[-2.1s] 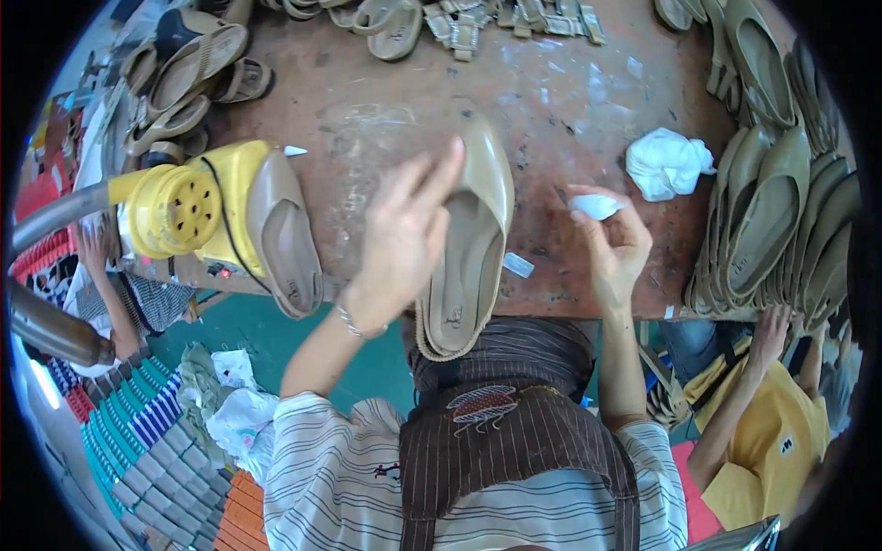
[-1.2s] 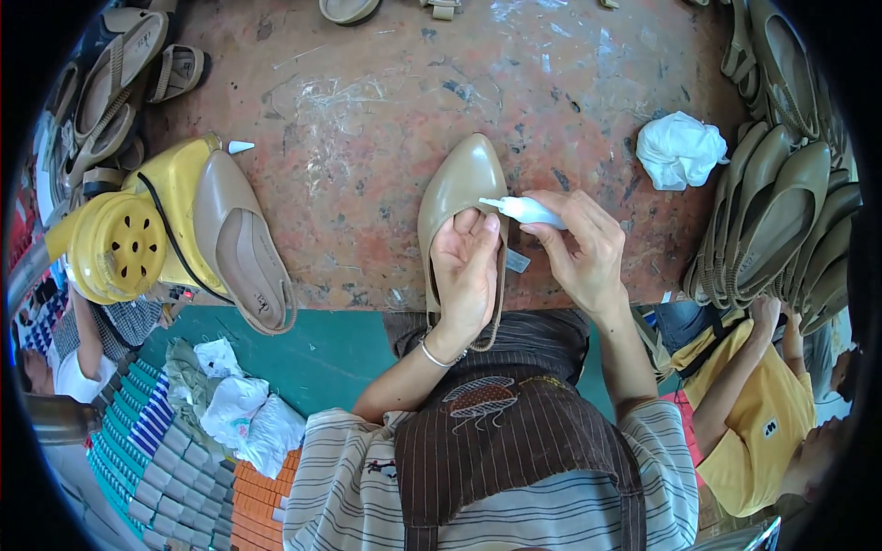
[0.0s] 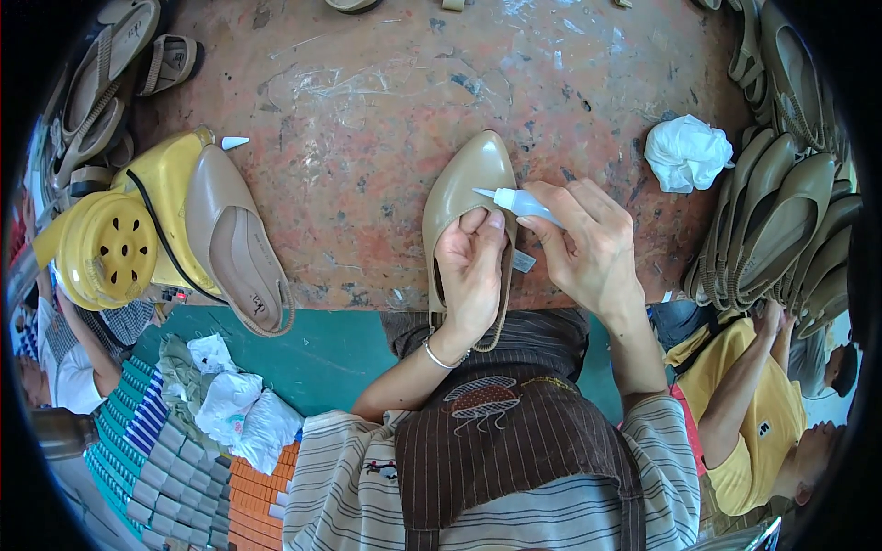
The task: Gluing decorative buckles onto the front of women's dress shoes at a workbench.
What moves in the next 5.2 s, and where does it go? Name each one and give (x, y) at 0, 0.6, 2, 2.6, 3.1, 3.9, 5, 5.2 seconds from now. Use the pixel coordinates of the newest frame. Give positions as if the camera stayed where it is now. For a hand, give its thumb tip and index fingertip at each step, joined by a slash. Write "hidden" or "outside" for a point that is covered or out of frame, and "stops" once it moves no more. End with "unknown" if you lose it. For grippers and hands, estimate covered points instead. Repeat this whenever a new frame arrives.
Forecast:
small white glue bottle: (522, 202) (589, 133) (559, 99) (559, 99) (559, 99) (575, 137) (534, 218) (533, 216)
beige pointed slingback shoe: (238, 240) (238, 240) (238, 240) (238, 240) (238, 240) (389, 235) (474, 232) (474, 231)
left hand: (497, 213)/(497, 226) (499, 219)/(492, 217) (472, 210)/(487, 190) (482, 199)/(486, 179) unknown
right hand: (536, 219)/(538, 192) (571, 146)/(583, 116) (511, 181)/(506, 173) (510, 192)/(512, 184) (609, 164)/(615, 145) (564, 144)/(573, 130) (543, 228)/(543, 206) (545, 227)/(543, 204)

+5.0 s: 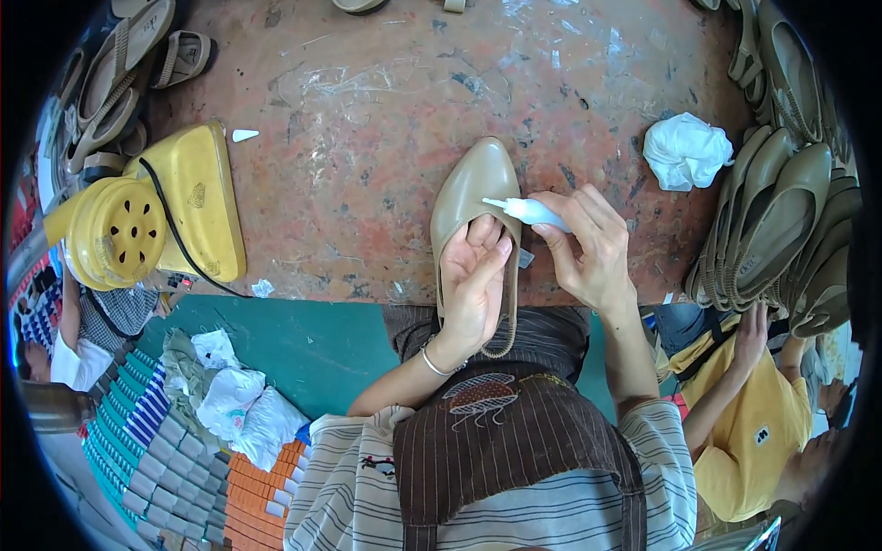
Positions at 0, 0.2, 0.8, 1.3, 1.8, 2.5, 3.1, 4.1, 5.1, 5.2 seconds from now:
small white glue bottle: (532, 212) (531, 211) (528, 211) (536, 211) (541, 211) (535, 92) stops
beige bow buckle with rhinestones: hidden hidden hidden hidden hidden hidden (619, 77) (482, 210) hidden hidden
left hand: (507, 246)/(488, 193) (509, 243)/(495, 194) (507, 244)/(490, 191) (505, 240)/(488, 190) (506, 239)/(493, 217) (495, 237)/(480, 242) (486, 236)/(479, 222) (480, 213)/(491, 193) unknown
right hand: (541, 224)/(542, 202) (544, 223)/(542, 200) (544, 225)/(542, 202) (552, 225)/(550, 204) (555, 223)/(557, 209) (579, 100)/(567, 61) (624, 106)/(638, 76) (522, 226)/(516, 194) (541, 128)/(563, 68) (533, 132)/(553, 70)

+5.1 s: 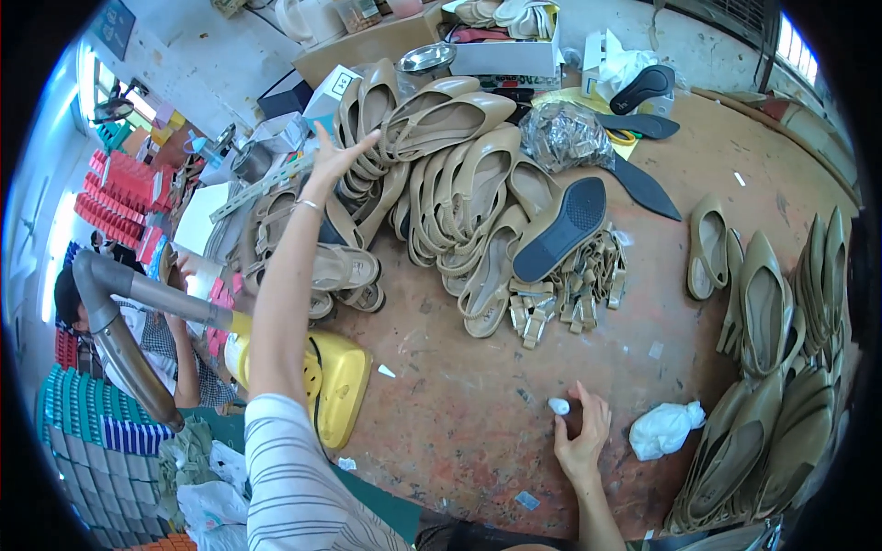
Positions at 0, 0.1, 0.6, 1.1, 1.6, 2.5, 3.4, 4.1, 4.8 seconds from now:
small white glue bottle: (558, 406) (558, 406) (558, 406) (563, 413) (578, 458) (547, 492) (538, 485) (536, 483) (582, 434)
beige pointed slingback shoe: (448, 125) (431, 131) (417, 69) (446, 427) (468, 427) (510, 490) stops
beige pointed slingback shoe: (430, 98) (413, 102) (413, 225) (419, 398) (432, 431) stops
nested stack of beige slingback shoes: (364, 117) (349, 121) (359, 148) (354, 419) (389, 440) stops
left hand: (369, 139)/(306, 130) (372, 148)/(313, 127) (348, 132)/(352, 133) (368, 454)/(319, 420) (439, 425)/(443, 404) (512, 490)/(506, 493) (520, 490)/(518, 491) stops
right hand: (562, 421)/(579, 384) (556, 424)/(572, 386) (541, 422)/(561, 394) (559, 416)/(569, 403) (572, 455)/(580, 443) (546, 497)/(551, 481) (545, 493)/(548, 478) (543, 494)/(545, 478) (570, 443)/(578, 425)

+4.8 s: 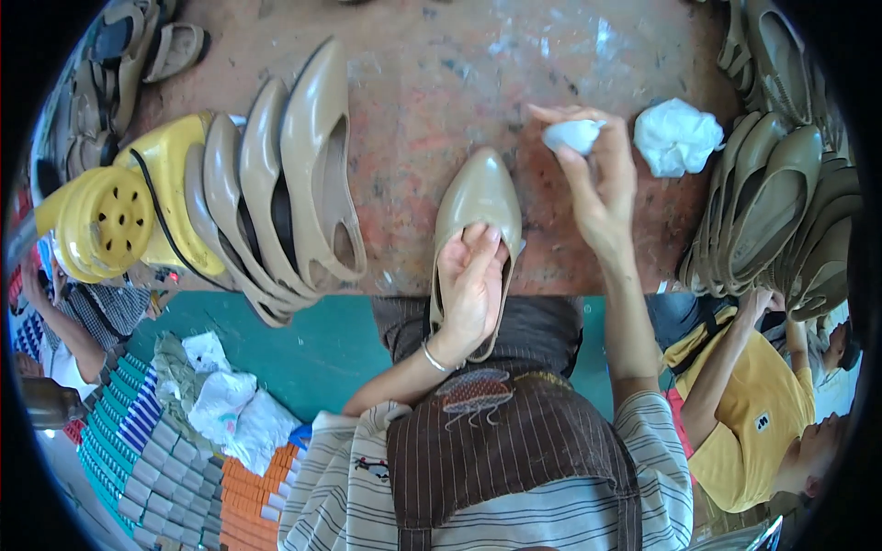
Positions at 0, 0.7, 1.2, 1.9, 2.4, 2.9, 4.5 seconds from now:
small white glue bottle: (572, 135) (531, 89) (531, 89) (531, 89) (531, 89) (531, 89) (510, 204)
beige pointed slingback shoe: (477, 237) (480, 240) (473, 246) (472, 245) (470, 253) (98, 252) hidden
beige pointed slingback shoe: (321, 165) (321, 165) (321, 165) (321, 165) (321, 165) (321, 165) (437, 220)
beige bow buckle with rhinestones: hidden outside (483, 211) (476, 207) (481, 212) hidden hidden
left hand: (491, 232)/(485, 237) (494, 228)/(478, 249) (487, 231)/(499, 216) (476, 227)/(489, 208) (474, 210)/(491, 203) (64, 335)/(40, 256) (451, 220)/(448, 226)
right hand: (555, 149)/(564, 120) outside (505, 204)/(503, 198) (495, 205)/(509, 207) (535, 191)/(537, 186) (437, 210)/(435, 201) (510, 220)/(512, 193)

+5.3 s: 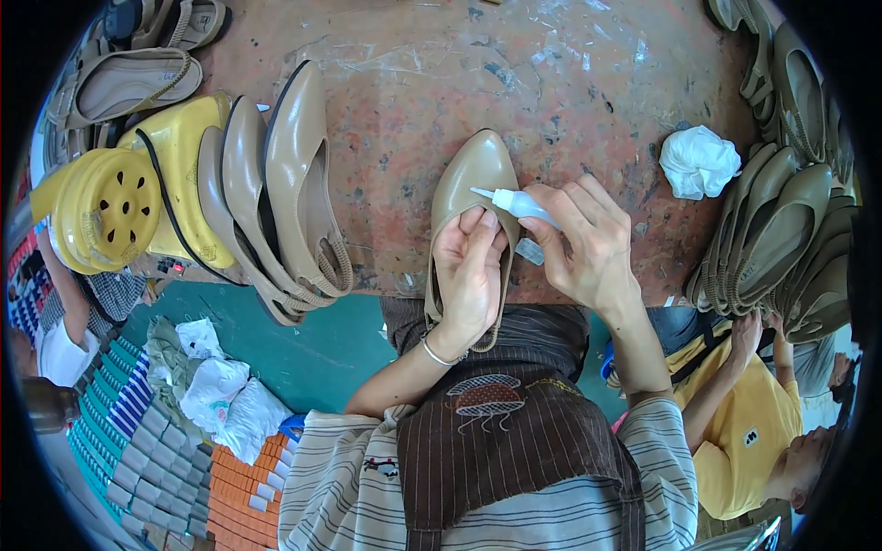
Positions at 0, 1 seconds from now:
small white glue bottle: (520, 204) (580, 136)
right hand: (532, 219)/(535, 197) (570, 152)/(572, 125)

